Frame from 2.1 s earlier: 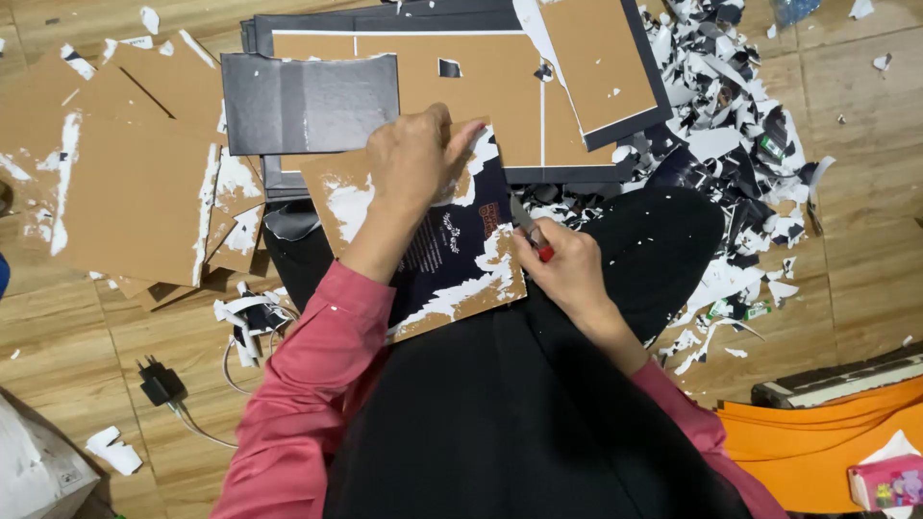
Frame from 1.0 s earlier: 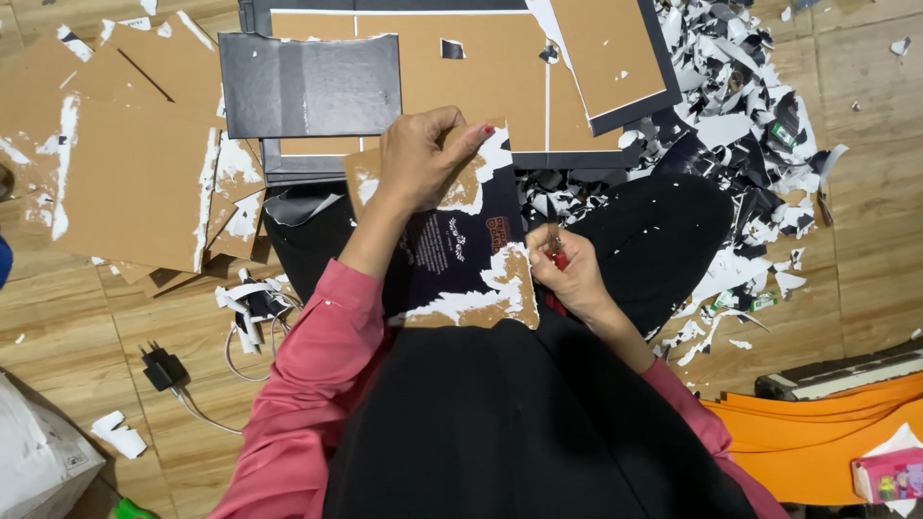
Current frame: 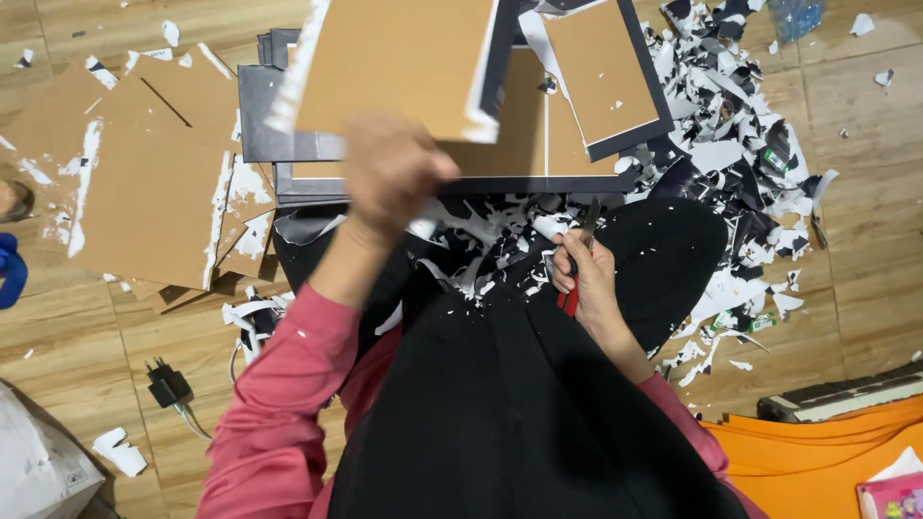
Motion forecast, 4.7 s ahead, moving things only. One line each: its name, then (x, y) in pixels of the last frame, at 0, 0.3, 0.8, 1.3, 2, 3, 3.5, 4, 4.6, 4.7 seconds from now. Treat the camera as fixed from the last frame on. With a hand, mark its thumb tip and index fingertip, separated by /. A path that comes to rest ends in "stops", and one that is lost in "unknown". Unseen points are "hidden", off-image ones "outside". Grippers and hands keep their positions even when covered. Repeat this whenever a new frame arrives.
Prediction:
cardboard panel with partly peeled dark printed paper: (397, 58) (406, 64) (406, 63) (426, 87) (434, 153) (434, 153) (436, 152) (432, 151) (429, 142) (436, 147)
red utility knife: (580, 262) (580, 265) (576, 272) (570, 263) (545, 261) (538, 254) (572, 231) (540, 244) (646, 199) (637, 209)
left hand: (454, 160)/(427, 160) (464, 216)/(442, 168) (418, 60)/(356, 10) (362, 9)/outside (480, 132)/(452, 78) (478, 131)/(446, 77) (481, 129)/(450, 75) (481, 129)/(452, 76) (519, 192)/(478, 110) (499, 254)/(497, 162)
right hand: (565, 235)/(557, 240) (568, 233)/(559, 238) (586, 237)/(556, 232) (581, 236)/(556, 224) (532, 259)/(531, 215) (526, 249)/(518, 215) (562, 225)/(560, 181) (529, 241)/(521, 203) (638, 201)/(657, 162) (629, 220)/(647, 181)

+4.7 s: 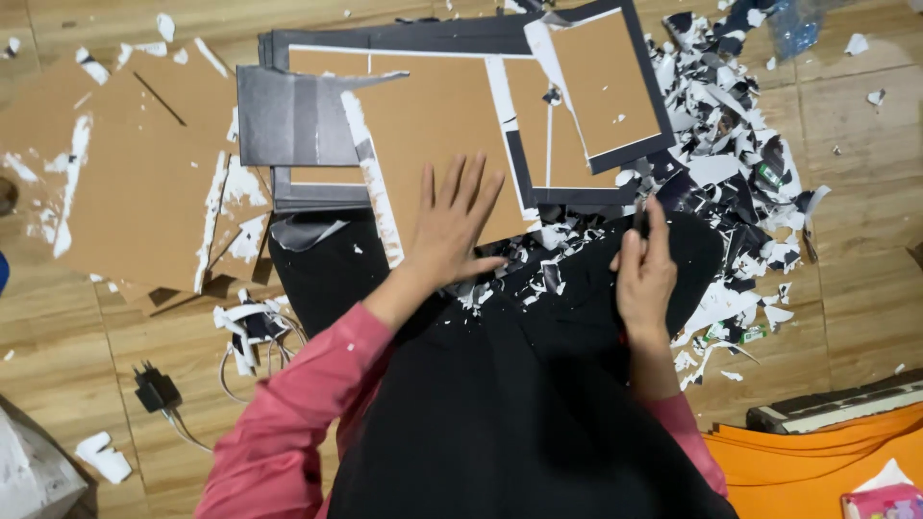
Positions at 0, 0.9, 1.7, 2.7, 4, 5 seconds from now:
cardboard panel with partly peeled dark printed paper: (441, 156) (470, 167) (463, 162) (460, 163) (462, 163) (465, 156)
red utility knife: (642, 225) (589, 287) (507, 301) (567, 251) (488, 297) (517, 302)
left hand: (501, 264)/(503, 173) (475, 82)/(433, 95) (453, 99)/(450, 55) (453, 99)/(450, 59) (453, 99)/(448, 58) (443, 95)/(429, 59)
right hand: (634, 236)/(652, 198) (575, 281)/(598, 233) (460, 296)/(441, 255) (582, 204)/(572, 185) (446, 279)/(427, 247) (482, 291)/(472, 248)

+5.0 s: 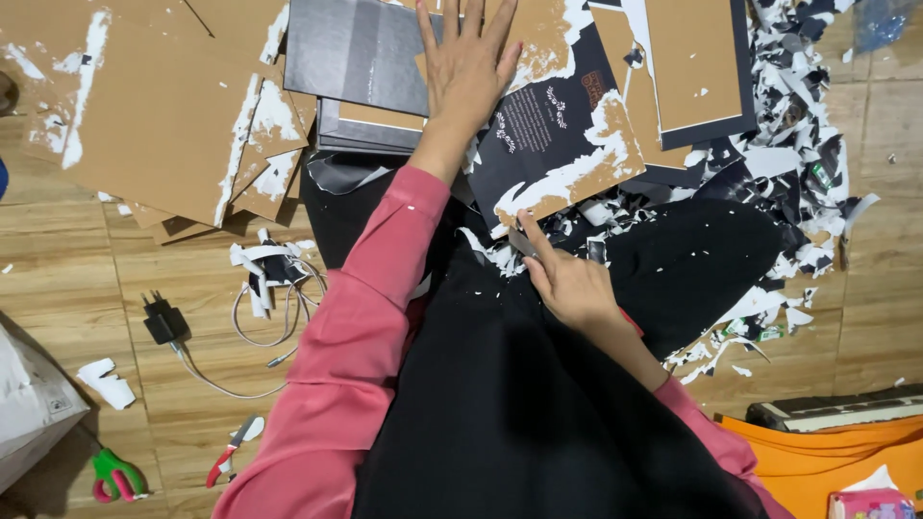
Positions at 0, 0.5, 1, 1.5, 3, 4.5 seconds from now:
cardboard panel with partly peeled dark printed paper: (531, 112) (530, 112) (528, 114) (536, 114) (543, 124) (544, 130)
red utility knife: (565, 277) (572, 277) (572, 267) (623, 268) (569, 265) (573, 259)
left hand: (518, 39)/outside (516, 39)/outside (515, 39)/outside (511, 130)/(481, 151) (480, 223)/(461, 236) (452, 203)/(479, 216)
right hand: (529, 262)/(524, 214) (528, 261)/(518, 219) (512, 256)/(491, 234) (614, 220)/(598, 215) (567, 220)/(565, 236) (583, 210)/(566, 224)

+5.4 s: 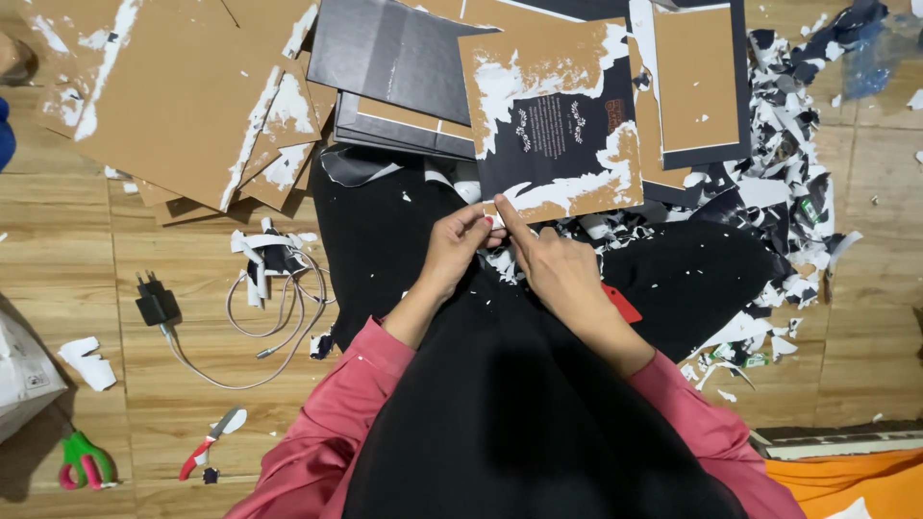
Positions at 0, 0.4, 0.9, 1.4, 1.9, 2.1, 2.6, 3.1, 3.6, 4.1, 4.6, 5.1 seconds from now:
red utility knife: (577, 274) (568, 266) (546, 256) (566, 238) (588, 260) (594, 252) (593, 236) (591, 239) (587, 240) (591, 241) (596, 245) (608, 259)
left hand: (490, 220)/(498, 204) (489, 224)/(494, 207) (488, 220)/(491, 200) (487, 216)/(466, 171) (505, 187)/(499, 193) (510, 183)/(502, 190) (510, 180)/(503, 188) (518, 206)/(505, 168) (502, 192)/(495, 195) (505, 179)/(500, 182) (502, 89)/(506, 94) (489, 235)/(493, 218)
right hand: (516, 242)/(499, 200) (508, 237)/(489, 198) (507, 224)/(492, 190) (556, 223)/(541, 195) (570, 221)/(562, 224) (574, 219)/(570, 226) (582, 198)/(579, 216) (580, 203)/(577, 220) (575, 208)/(571, 222) (576, 210)/(574, 222) (577, 217)/(577, 230) (611, 240)/(612, 233)

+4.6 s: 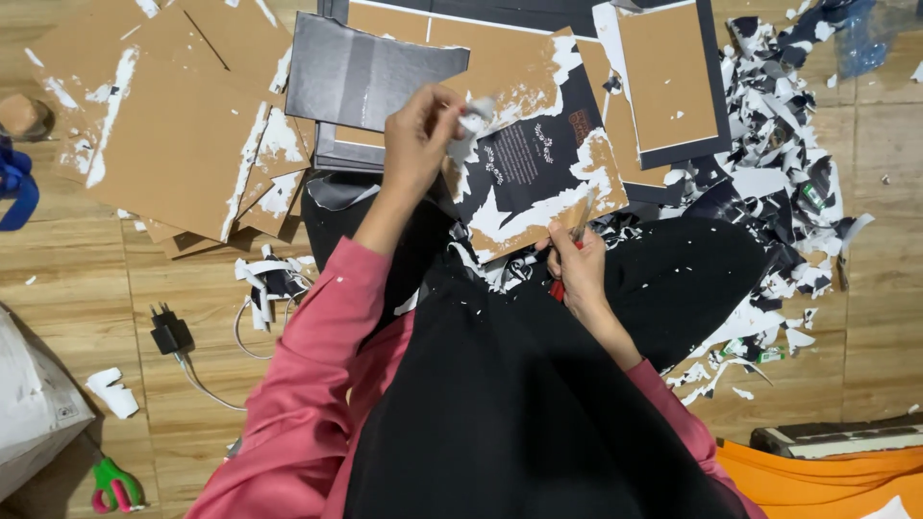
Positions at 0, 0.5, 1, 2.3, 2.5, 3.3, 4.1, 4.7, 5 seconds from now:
cardboard panel with partly peeled dark printed paper: (526, 144) (518, 135) (519, 133) (525, 143) (527, 141) (535, 145) (525, 159) (518, 177) (531, 192)
red utility knife: (574, 248) (585, 261) (548, 288) (615, 269) (618, 260) (587, 260) (596, 275) (588, 299) (570, 320)
left hand: (457, 106)/(461, 110) (466, 246)/(471, 228) (492, 256)/(492, 221) (491, 240)/(476, 232) (490, 237)/(475, 232) (464, 210)/(469, 221) (472, 206)/(476, 205) (449, 220)/(458, 225) (484, 260)/(486, 252)
right hand: (553, 222)/(554, 234) (585, 242)/(588, 235) (498, 263)/(488, 224) (616, 218)/(620, 202) (623, 205)/(618, 212) (580, 223)/(576, 232) (587, 236)/(585, 250) (594, 260)/(582, 247) (574, 287)/(560, 272)

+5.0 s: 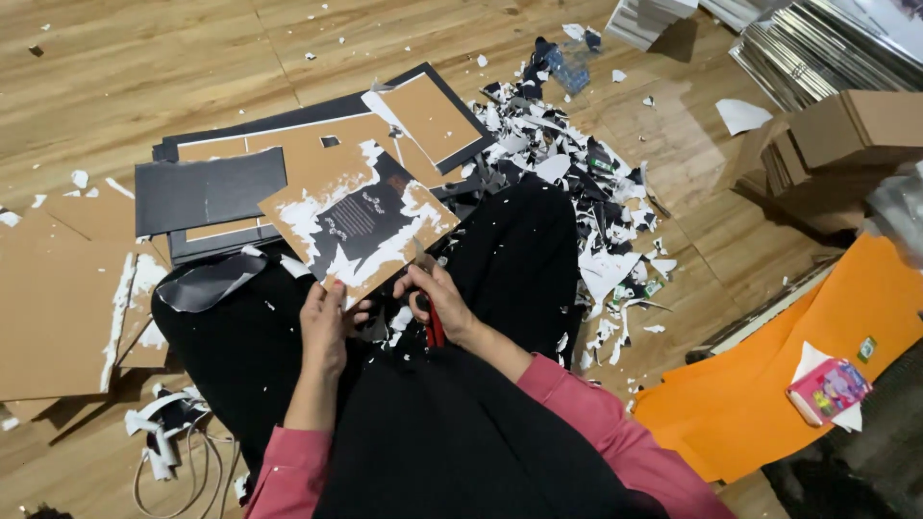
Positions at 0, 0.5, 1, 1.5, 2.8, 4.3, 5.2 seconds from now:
cardboard panel with partly peeled dark printed paper: (359, 221) (351, 223) (351, 224) (354, 186) (338, 184) (357, 190) (361, 192)
red utility knife: (430, 300) (427, 319) (422, 315) (403, 249) (386, 257) (436, 265) (440, 264)
left hand: (340, 283)/(343, 280) (335, 284)/(338, 277) (345, 288)/(343, 277) (354, 258)/(365, 252) (302, 233)/(312, 239) (300, 243)/(302, 242) (304, 251)/(311, 252)
right hand: (414, 267)/(404, 266) (413, 286)/(393, 276) (403, 272)/(392, 258) (392, 244)/(382, 212) (348, 264)/(321, 249) (413, 254)/(414, 267) (419, 253)/(421, 262)

